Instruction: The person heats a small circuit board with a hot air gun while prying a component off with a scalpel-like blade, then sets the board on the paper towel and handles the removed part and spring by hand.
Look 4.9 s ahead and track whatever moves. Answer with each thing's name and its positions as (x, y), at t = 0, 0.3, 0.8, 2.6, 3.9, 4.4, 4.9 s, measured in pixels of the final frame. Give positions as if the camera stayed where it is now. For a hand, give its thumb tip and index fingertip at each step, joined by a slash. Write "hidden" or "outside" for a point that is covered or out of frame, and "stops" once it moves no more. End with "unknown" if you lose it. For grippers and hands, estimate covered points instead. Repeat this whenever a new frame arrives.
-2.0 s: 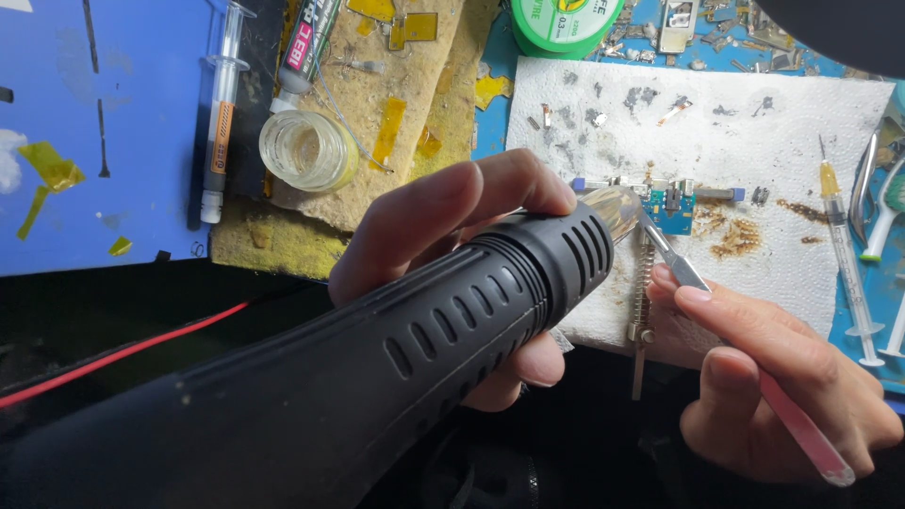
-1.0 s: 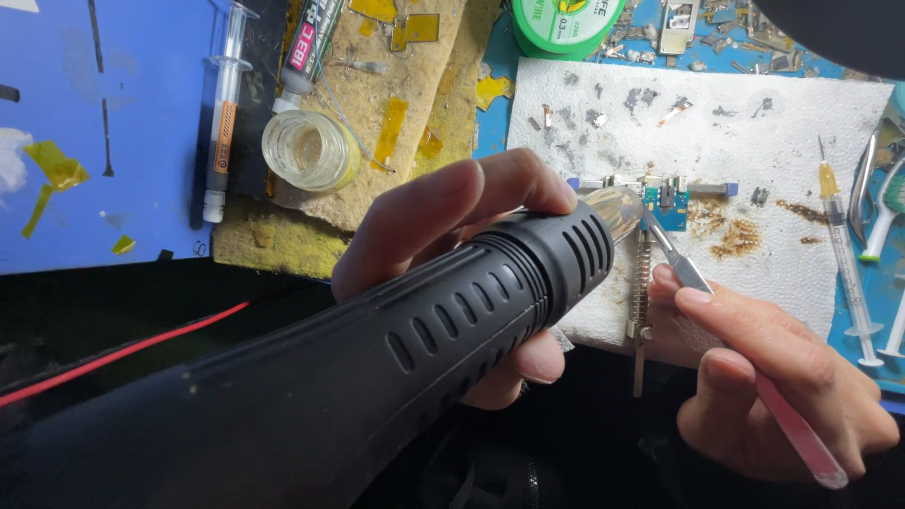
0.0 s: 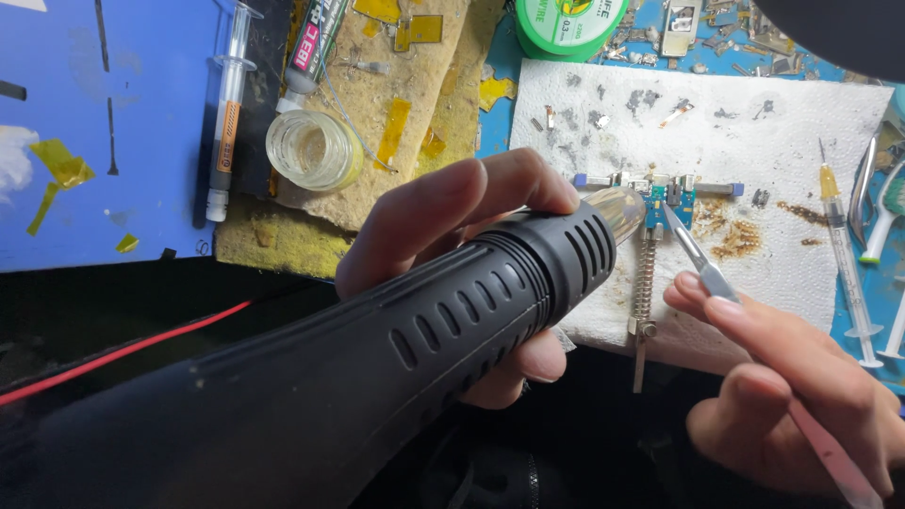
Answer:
black hot air gun: (387, 356) (372, 343) (333, 364) (438, 335) hidden (370, 445) (379, 421)
metal scalpel: (771, 370) (847, 353) (826, 420) hidden (781, 302) stops
spring clamp holder with small blue circuit board: (651, 232) (651, 232) (644, 250) (680, 238) stops
left hand: (483, 338)/(458, 171) (444, 151)/(541, 216) (518, 383)/(420, 174) (461, 223)/(552, 279) unknown
right hand: (751, 342)/(752, 307) (690, 357)/(744, 353) (663, 393)/(695, 405) (827, 313)/(816, 321) (840, 325)/(756, 297) (838, 329)/(757, 318) (834, 314)/(756, 295)

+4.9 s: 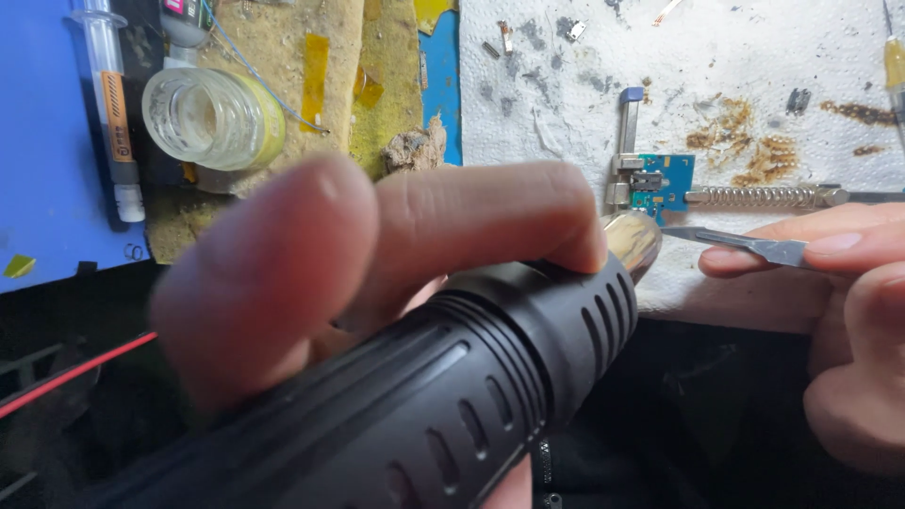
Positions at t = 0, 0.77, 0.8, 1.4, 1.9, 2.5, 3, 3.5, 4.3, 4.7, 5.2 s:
black hot air gun: (383, 404) (331, 282) (330, 288) (382, 303) (319, 302) (291, 320) hidden (278, 325) (279, 358) (281, 338) (273, 329)
metal scalpel: (827, 259) (865, 185) (863, 189) (841, 218) (808, 239) (792, 243) (782, 247) (781, 247) (779, 246) (782, 253) (781, 255)
right hand: (897, 267)/(790, 244) outside/(852, 222) outside/(850, 223) (791, 271)/(800, 249) (893, 221)/(819, 203) (850, 224)/(801, 213) (851, 230)/(793, 218) (838, 235)/(784, 216) (846, 232)/(785, 215) (842, 237)/(771, 239) (840, 240)/(780, 236)

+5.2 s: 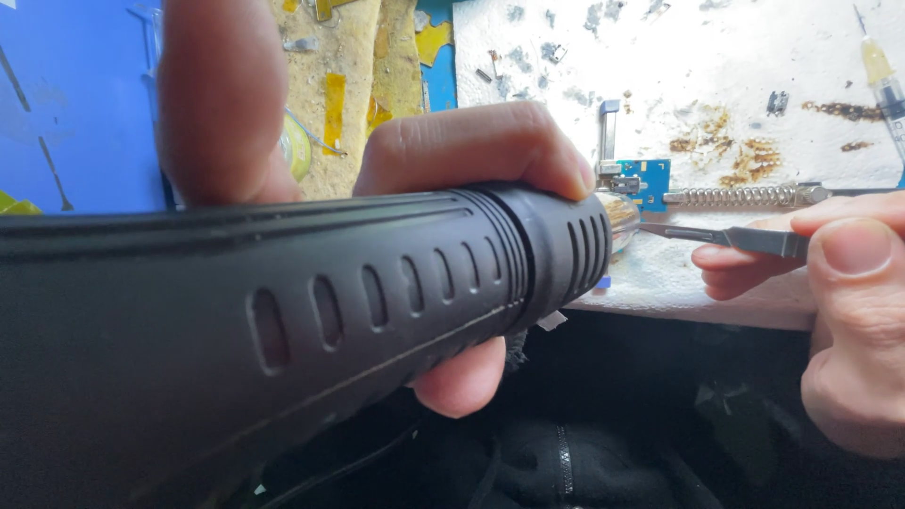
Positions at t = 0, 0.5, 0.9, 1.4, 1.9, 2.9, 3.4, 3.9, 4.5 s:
black hot air gun: (311, 314) (313, 321) (316, 322) (319, 321) (312, 320) (288, 334) (297, 329) (324, 323) (325, 324)
left hand: (350, 184)/(441, 198) (354, 105)/(393, 127) (379, 105)/(416, 133) (395, 25)/(483, 136) (364, 197)/(486, 307) (472, 371)/outside (443, 339)/outside (325, 168)/(275, 65) (377, 186)/(335, 90)
right hand: (853, 228)/(798, 230) (857, 235)/(793, 231) (857, 230)/(800, 235) (861, 232)/(798, 234) (853, 235)/(791, 229) (858, 233)/(796, 235) (857, 223)/(795, 228) (855, 226)/(783, 233) (854, 231)/(767, 257)

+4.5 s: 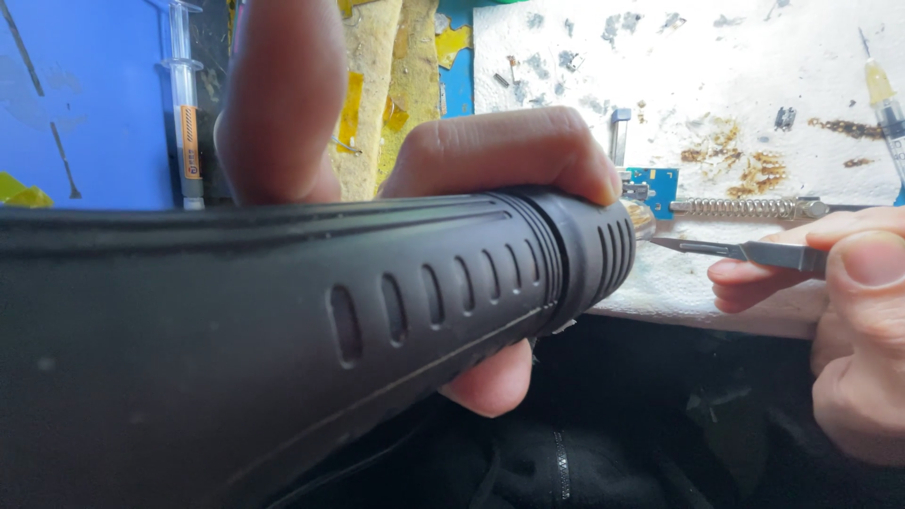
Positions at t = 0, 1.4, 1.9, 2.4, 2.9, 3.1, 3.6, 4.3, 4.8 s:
black hot air gun: (328, 318) (317, 306) (318, 302) (324, 306) (321, 306) (321, 305) (333, 314) (323, 308) (339, 310)
metal scalpel: (813, 260) (801, 249) (802, 245) (802, 246) (802, 247) (805, 250) (799, 246) stops
left hand: (384, 182)/(347, 84) (425, 308)/(501, 246) (390, 312)/(474, 255) (344, 182)/(380, 128) (401, 284)/(457, 167) (426, 335)/(487, 194) (479, 381)/(507, 151) (445, 343)/outside (287, 141)/(260, 37)
right hand: (854, 238)/(767, 262) (855, 234)/(804, 230) (859, 231)/(808, 227) (858, 234)/(804, 229) stops

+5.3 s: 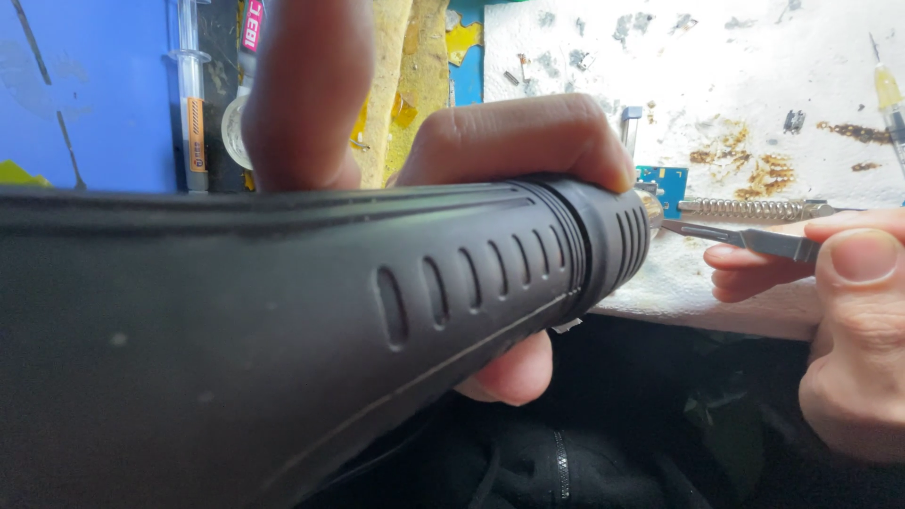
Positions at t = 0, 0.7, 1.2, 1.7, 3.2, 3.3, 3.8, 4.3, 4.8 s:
black hot air gun: (346, 311) (347, 307) (328, 302) (352, 275) (329, 291) (328, 293) (328, 296) (329, 291) (325, 283)
metal scalpel: (809, 252) (811, 253) (804, 257) (902, 263) (845, 267) (843, 268) (847, 273) (840, 275) (828, 276)
left hand: (356, 159)/(339, 76) (406, 283)/(362, 50) (466, 316)/(455, 81) (520, 394)/(563, 134) (409, 232)/(510, 198) (403, 297)/(470, 226) (455, 322)/(467, 225) (476, 294)/(439, 105) (426, 147)/(520, 50)
right hand: (870, 240)/(810, 238) (869, 239)/(815, 238) (843, 226)/(795, 221) (862, 219)/(834, 220) (872, 226)/(833, 224) (871, 227)/(830, 225) (873, 234)/(835, 228) (856, 239)/(827, 234) (850, 242)/(827, 234)

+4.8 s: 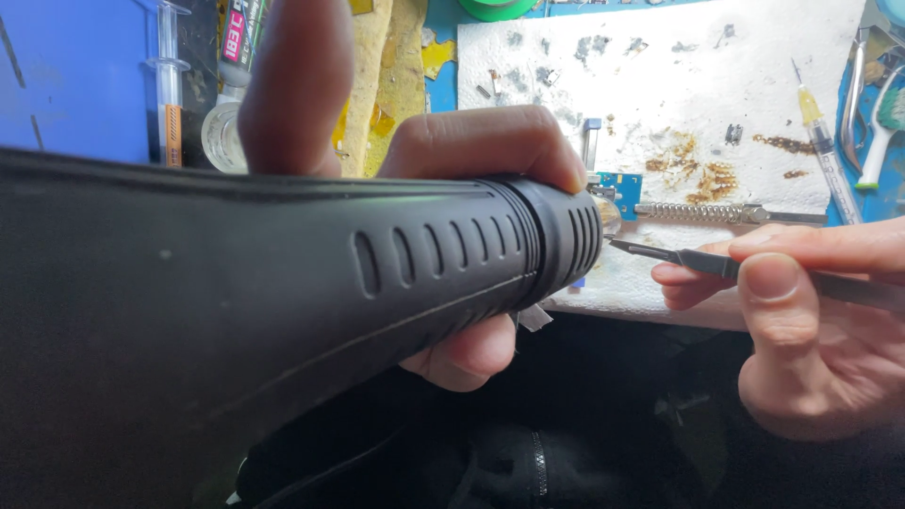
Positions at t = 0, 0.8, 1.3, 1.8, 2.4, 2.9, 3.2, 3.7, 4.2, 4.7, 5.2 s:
black hot air gun: (314, 283) (315, 287) (302, 285) (297, 301) (297, 306) (302, 304) (305, 307) (247, 200) outside outside outside
metal scalpel: (775, 276) (772, 280) (784, 248) (771, 249) (766, 252) (772, 250) (776, 253) (889, 240) outside (891, 244) (819, 310)
left hand: (411, 155)/(495, 69) (445, 219)/(491, 127) (309, 275)/(328, 115) (361, 353)/(270, 24) (464, 376)/outside unknown
right hand: (791, 244)/(773, 238) (784, 247)/(764, 241) (818, 227)/(785, 210) (797, 221)/(765, 222) (787, 230)/(757, 222) (787, 226)/(761, 210) (800, 236)/(778, 219) outside/(884, 211) outside (832, 281)/(842, 195) (792, 359)/(825, 286)

